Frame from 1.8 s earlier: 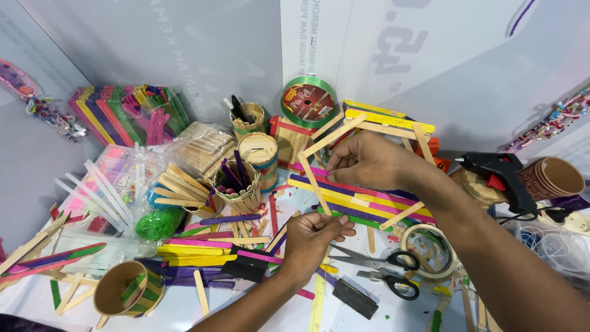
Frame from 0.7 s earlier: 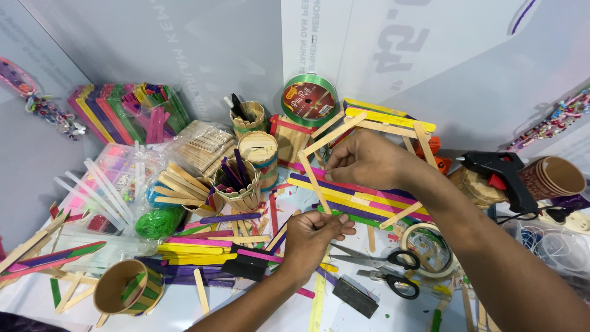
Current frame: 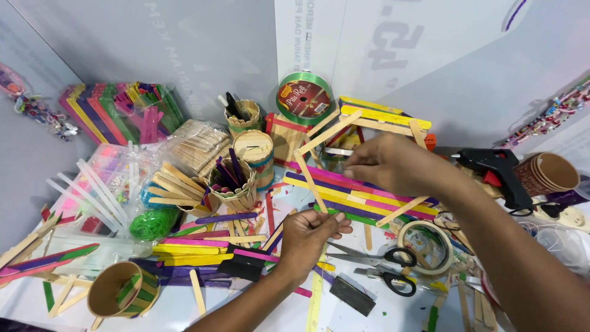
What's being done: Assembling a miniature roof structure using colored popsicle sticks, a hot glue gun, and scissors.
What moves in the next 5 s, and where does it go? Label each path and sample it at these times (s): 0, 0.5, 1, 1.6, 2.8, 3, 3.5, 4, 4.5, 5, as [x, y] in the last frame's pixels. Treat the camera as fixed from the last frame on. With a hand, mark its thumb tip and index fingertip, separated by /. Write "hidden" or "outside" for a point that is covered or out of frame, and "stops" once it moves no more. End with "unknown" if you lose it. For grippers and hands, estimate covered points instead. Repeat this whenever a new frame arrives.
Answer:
right hand: [346, 173]/[348, 180] [370, 184]/[366, 188] [369, 185]/[365, 188] [365, 185]/[368, 192] [364, 182]/[371, 194] [365, 181]/[370, 193] [363, 187]/[366, 196] [357, 179]/[372, 196] [375, 171]/[381, 186] [451, 145]/[455, 131]

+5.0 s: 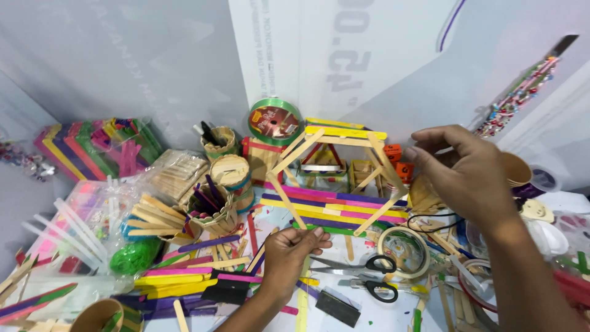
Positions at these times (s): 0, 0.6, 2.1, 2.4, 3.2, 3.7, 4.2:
left hand: [321, 230]/[326, 235] [318, 230]/[324, 235] [319, 230]/[326, 236] [324, 236]/[328, 244] [251, 172]/[253, 177] [265, 184]/[263, 175] [267, 185]/[266, 177]
right hand: [407, 154]/[410, 141] [399, 170]/[397, 168] [393, 175]/[386, 175] [392, 170]/[385, 173] [390, 174]/[383, 181] stops

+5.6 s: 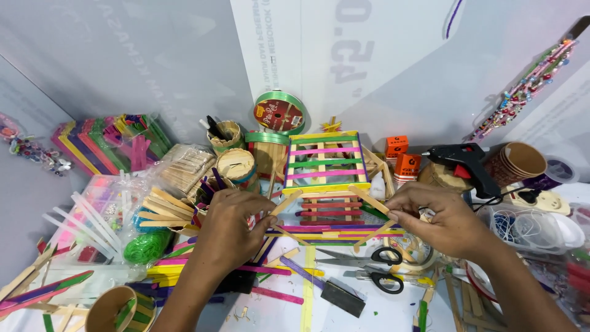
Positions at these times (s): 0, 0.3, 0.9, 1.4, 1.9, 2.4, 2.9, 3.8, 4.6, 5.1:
hexagonal popsicle stick structure: [327, 192] [329, 190] [335, 179] [328, 195] [331, 192] stops
left hand: [275, 222]/[276, 207] [274, 220]/[277, 206] [280, 204]/[279, 192] [273, 233]/[276, 223] [276, 235]/[271, 212] [320, 255]/[328, 231] [321, 238]/[323, 234] [315, 238]/[325, 233] [312, 241]/[323, 236] [311, 241]/[321, 240]
right hand: [392, 215]/[386, 212] [393, 213]/[386, 210] [401, 205]/[398, 205] [391, 222]/[387, 220] [395, 226]/[389, 206] [400, 225]/[395, 211] [353, 243]/[348, 225] [348, 237]/[338, 225] [341, 235]/[337, 229] [343, 237]/[339, 232]

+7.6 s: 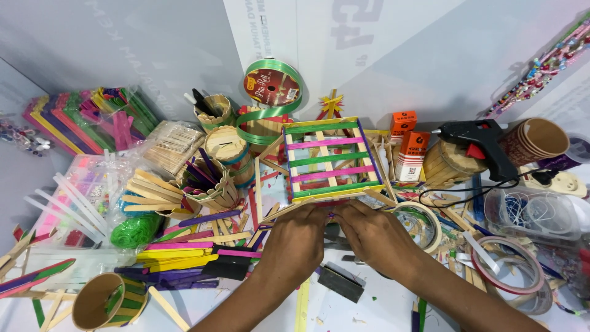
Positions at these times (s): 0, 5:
right hand: [339, 222]/[337, 215] outside/[189, 320]

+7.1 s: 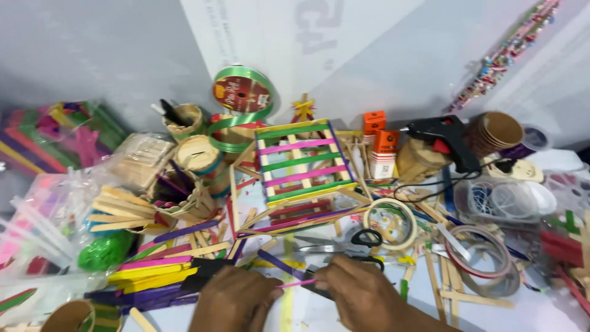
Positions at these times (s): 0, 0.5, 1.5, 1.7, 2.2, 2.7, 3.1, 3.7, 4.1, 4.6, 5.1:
pink popsicle stick: [295, 284] [278, 265] [281, 268] [283, 267] [287, 251] [303, 250] [306, 248] [300, 255] [292, 254] [300, 248] [320, 276]
black-handled scissors: [346, 247] [346, 247] [346, 247] [346, 247] [346, 247] [346, 247] [347, 258] [353, 254] [364, 257] [358, 264] hidden
yellow utility knife: [398, 260] [398, 260] [398, 260] [398, 260] [398, 260] [348, 259] [371, 260] [370, 256] [378, 252] [379, 255] [372, 269]
left hand: [277, 289]/[277, 290] [250, 282]/[267, 271] [262, 277]/[266, 270] [263, 276]/[266, 270] [268, 261]/[279, 250] [290, 256]/[300, 250] [295, 259]/[307, 249] [294, 261]/[306, 256] [286, 261]/[295, 260] [294, 260]/[303, 256] [311, 282]/[318, 275]
right hand: [320, 280]/[315, 280] [392, 247]/[384, 235] [369, 231]/[364, 223] [359, 248]/[354, 239] [335, 298]/[334, 288] [370, 265]/[355, 248] [371, 268]/[349, 242] [381, 256]/[357, 245] [391, 253]/[371, 243] [380, 252]/[370, 244] [341, 274]/[342, 276]

